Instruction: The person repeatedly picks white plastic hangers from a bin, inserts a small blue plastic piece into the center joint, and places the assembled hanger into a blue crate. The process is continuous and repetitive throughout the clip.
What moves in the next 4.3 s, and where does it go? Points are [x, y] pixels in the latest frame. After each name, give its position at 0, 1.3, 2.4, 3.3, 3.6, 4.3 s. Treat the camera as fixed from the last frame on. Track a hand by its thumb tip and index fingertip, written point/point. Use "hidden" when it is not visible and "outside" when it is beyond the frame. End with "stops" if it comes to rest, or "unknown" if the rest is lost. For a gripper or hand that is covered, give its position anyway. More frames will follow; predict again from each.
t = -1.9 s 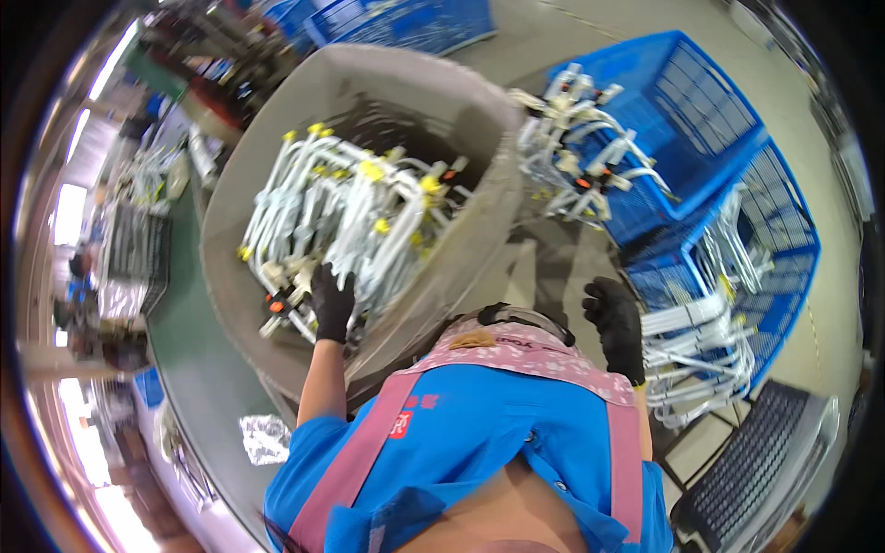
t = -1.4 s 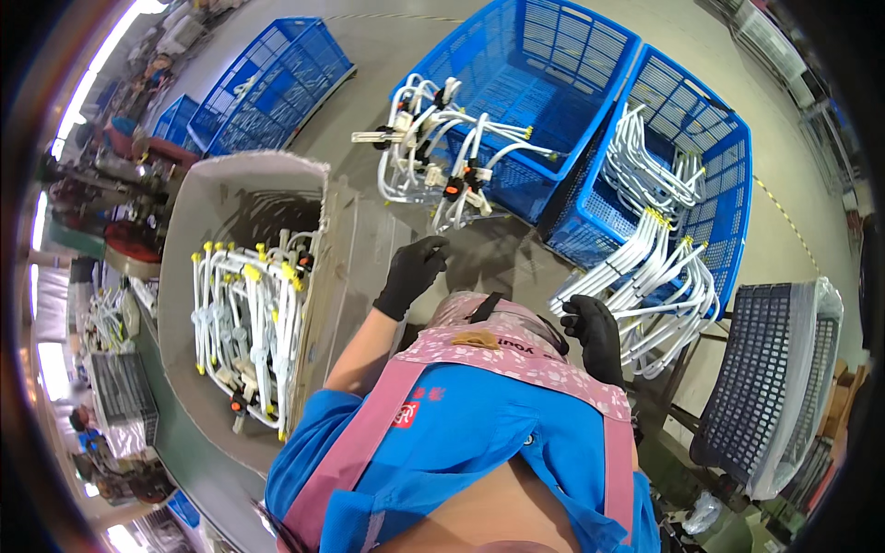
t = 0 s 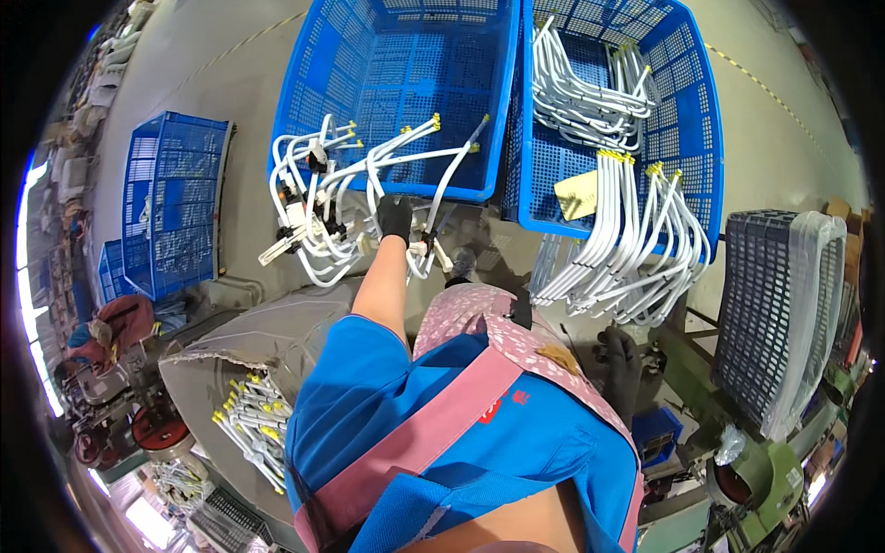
white U-shaped tube with black and orange joint: [386, 207] [394, 315] [472, 368] [411, 334] [408, 312] [471, 476]
plain white U-shaped tube with yellow caps: hidden [693, 280] [680, 262] [685, 298] [728, 351] [659, 498]
left hand: [406, 197]/[395, 198] [405, 278]/[418, 284] [502, 367]/[500, 368] [435, 329]/[432, 323] [430, 307]/[427, 303] [498, 516]/[497, 497]
right hand: [613, 340]/[607, 332] [631, 298]/[627, 301] [652, 268]/[664, 266] [674, 286]/[676, 292] [719, 338]/[718, 340] [658, 511]/[662, 512]

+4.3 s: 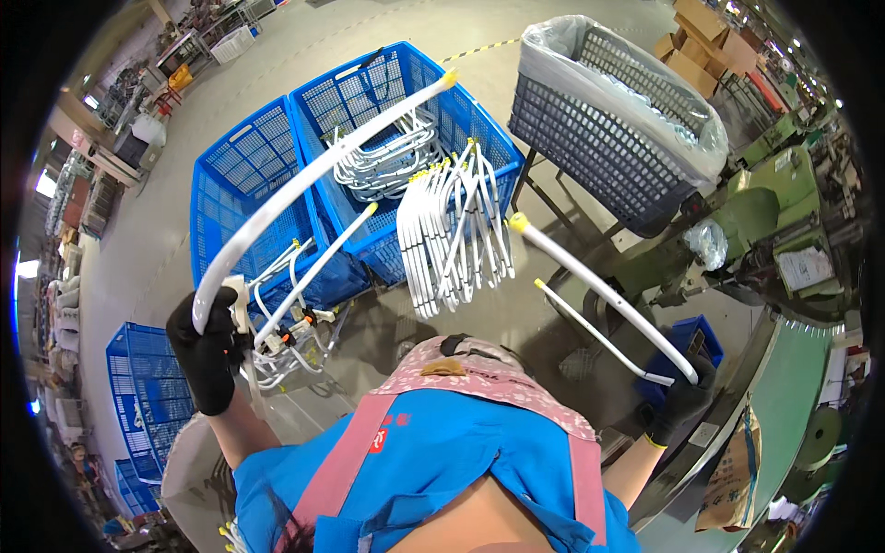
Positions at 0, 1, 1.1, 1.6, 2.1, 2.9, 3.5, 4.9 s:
white U-shaped tube with black and orange joint: [238, 321] [660, 322] [658, 304] [647, 275] [645, 271] [645, 278] [664, 309] [691, 266]
plain white U-shaped tube with yellow caps: [657, 346] [681, 361] [682, 332] [666, 242] [671, 229] [671, 233] [692, 299] [700, 273]
light blue plastic joint disc: hidden hidden hidden hidden hidden hidden [705, 260] [691, 295]
left hand: [220, 300]/[225, 295] [644, 290]/[663, 288] [644, 268]/[661, 270] [683, 136]/[683, 137] [660, 157]/[657, 154] [665, 152]/[665, 150] [706, 260]/[713, 253] [666, 219]/[669, 212]
right hand: [689, 363]/[694, 359] [670, 402]/[674, 403] [671, 384]/[674, 389] [657, 333]/[660, 331] [648, 325]/[651, 327] [648, 325]/[652, 325] [677, 363]/[678, 354] [699, 336]/[705, 312]

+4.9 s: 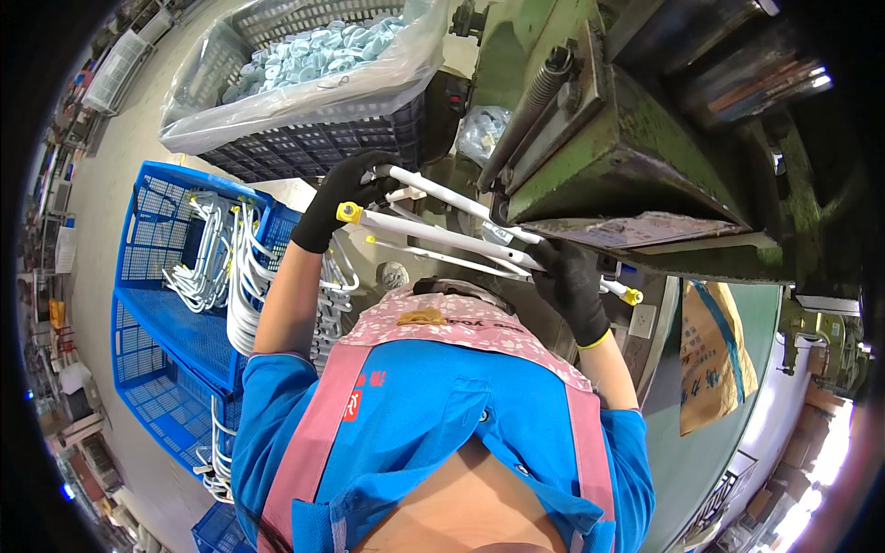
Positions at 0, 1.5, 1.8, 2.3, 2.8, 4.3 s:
white U-shaped tube with black and orange joint: [467, 206] [465, 217] [466, 218] [458, 220] stops
plain white U-shaped tube with yellow caps: [456, 242] [450, 263] [459, 299] [474, 217] [476, 212] [481, 208]
left hand: [391, 182]/[395, 165] [395, 194]/[401, 177] [392, 201]/[398, 184] [386, 219]/[386, 199] [385, 219]/[388, 198] [481, 350]/[489, 317]
right hand: [540, 272]/[529, 241] [528, 281]/[520, 266] [521, 310]/[523, 289] [530, 252]/[532, 235] [518, 245]/[521, 228] [525, 260]/[545, 223]

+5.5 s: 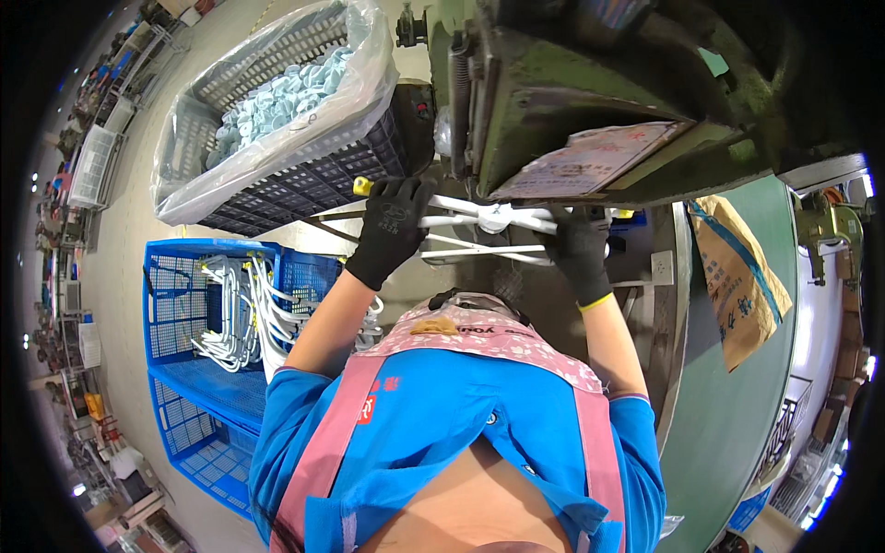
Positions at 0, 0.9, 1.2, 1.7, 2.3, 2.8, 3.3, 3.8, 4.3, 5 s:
white U-shaped tube with black and orange joint: [477, 221] [486, 215] [490, 204] [508, 272] [482, 283] [451, 274] [456, 265] [445, 257] [439, 258] [444, 265]
plain white U-shaped tube with yellow caps: [481, 213] [486, 210] [486, 199] [501, 270] [534, 323] [431, 273] [448, 251] [456, 245] [442, 245] [448, 249]
light blue plastic joint disc: [494, 214] [503, 211] [507, 201] hidden hidden hidden hidden hidden hidden hidden
left hand: [431, 225]/[431, 185] [427, 214]/[432, 200] [423, 213]/[431, 194] [506, 282]/[513, 246] [434, 310]/[431, 299] [336, 261]/[330, 259] [303, 127]/[303, 120] [351, 124]/[350, 109] [318, 102]/[321, 96] [337, 121]/[326, 125]
right hand: [545, 230]/[550, 207] [546, 221]/[551, 206] [552, 217]/[560, 201] [524, 279]/[527, 263] [597, 308]/[594, 290] [564, 281]/[555, 260] [527, 287]/[525, 264] [523, 314]/[522, 300] [517, 302]/[511, 288] [518, 318]/[516, 302]

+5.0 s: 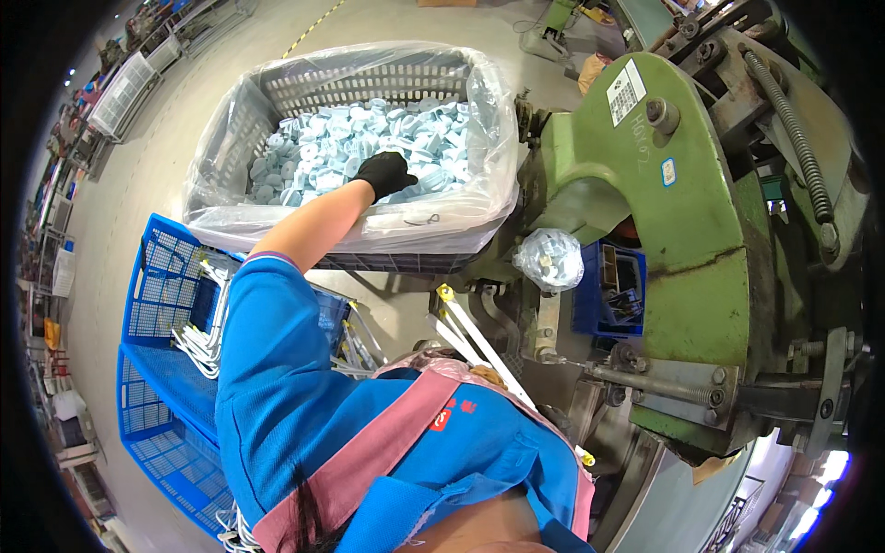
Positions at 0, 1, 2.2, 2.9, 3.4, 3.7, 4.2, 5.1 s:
white U-shaped tube with black and orange joint: [477, 359] [523, 374] [537, 377] [536, 355] [533, 352] [540, 352] [542, 351] [534, 335]
plain white U-shaped tube with yellow caps: [484, 346] [512, 368] [530, 370] [528, 348] [527, 342] [533, 345] [531, 344] [529, 329]
light blue plastic joint disc: hidden [503, 374] [559, 350] [559, 350] [557, 352] [560, 355] [559, 351] [545, 336]
left hand: [413, 184]/[398, 183] [521, 390]/[532, 369] [526, 373]/[522, 349] [477, 355]/[470, 338] [474, 348]/[467, 336] [478, 341]/[473, 332] [494, 359]/[489, 349] [504, 375]/[527, 363]
right hand: [535, 422]/[536, 409] [557, 393]/[552, 381] [591, 377]/[583, 361] [591, 357]/[591, 343] [592, 349]/[587, 328] [595, 357]/[591, 332] [586, 364]/[587, 340] [582, 364]/[591, 341]

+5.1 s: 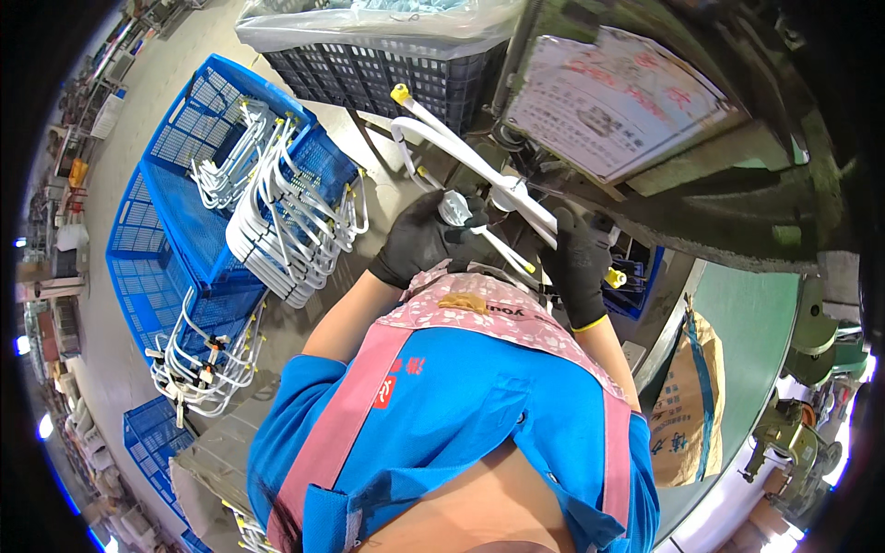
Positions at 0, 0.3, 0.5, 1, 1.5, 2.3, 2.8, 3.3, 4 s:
white U-shaped tube with black and orange joint: [495, 184] [507, 193] [516, 198] [512, 198] [512, 202] [521, 207] [521, 206] [497, 228] [320, 283]
plain white U-shaped tube with yellow caps: [491, 174] [503, 187] [512, 192] [509, 191] [508, 195] [509, 192] [510, 192] [483, 215] [302, 262]
light blue plastic joint disc: hidden hidden hidden hidden hidden [464, 213] [463, 217] [401, 255] [305, 320]
light blue plastic joint disc: hidden hidden hidden hidden hidden [464, 214] [463, 218] [401, 257] [306, 322]
light blue plastic joint disc: [507, 194] [507, 191] [513, 197] [506, 195] [510, 201] [523, 209] [520, 209] [496, 231] [345, 261]
light blue plastic joint disc: [455, 209] [491, 186] [510, 191] [505, 187] [513, 196] [527, 203] [525, 202] [498, 225] [344, 253]
left hand: [437, 188]/[470, 192] [506, 207]/[500, 159] [521, 211]/[519, 171] [513, 213]/[516, 168] [496, 204]/[512, 165] [461, 154]/[469, 145] [458, 151]/[466, 143] [413, 171]/[434, 159] [408, 348]/[340, 318]
right hand: [543, 247]/[557, 215] [532, 235]/[553, 214] [528, 229]/[552, 213] [531, 238]/[553, 215] [540, 242]/[560, 217] [553, 245]/[571, 226] [554, 241]/[570, 223] [532, 279]/[543, 255] [398, 310]/[383, 303]

